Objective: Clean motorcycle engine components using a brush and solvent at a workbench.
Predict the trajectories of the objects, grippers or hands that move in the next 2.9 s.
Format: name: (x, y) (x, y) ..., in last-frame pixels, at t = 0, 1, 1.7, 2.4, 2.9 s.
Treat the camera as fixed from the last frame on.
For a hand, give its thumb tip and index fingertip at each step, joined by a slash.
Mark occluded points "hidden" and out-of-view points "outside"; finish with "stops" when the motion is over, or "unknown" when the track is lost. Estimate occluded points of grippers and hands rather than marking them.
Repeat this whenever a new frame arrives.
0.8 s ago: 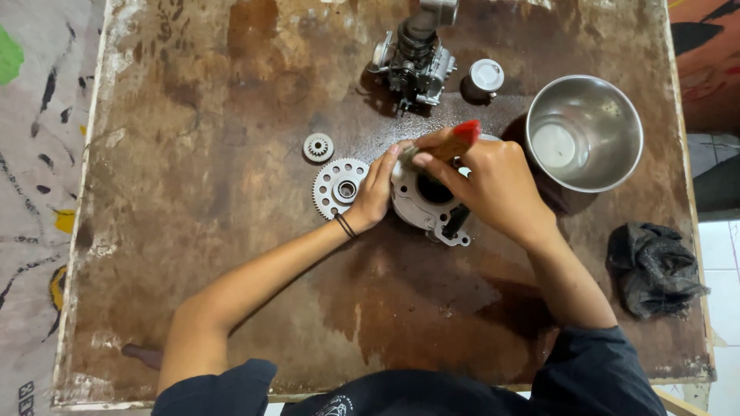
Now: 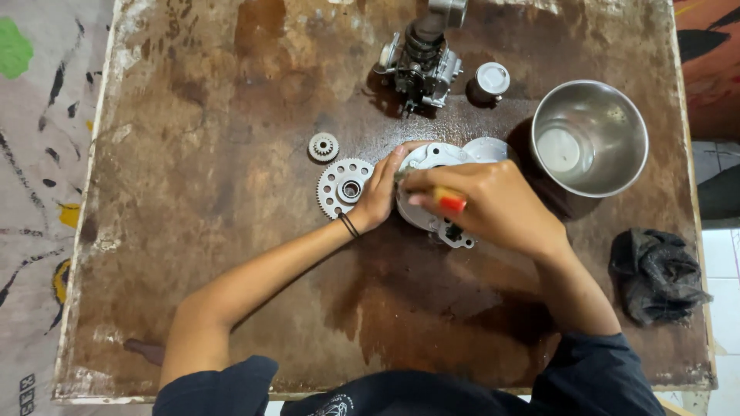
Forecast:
wooden paintbrush with red tip: (435, 193) (461, 138) (464, 131) (453, 152) (458, 141)
right hand: (416, 197)/(412, 178) (426, 158)/(430, 145) (429, 148)/(434, 134) (421, 162)/(428, 149) (420, 168)/(424, 154)

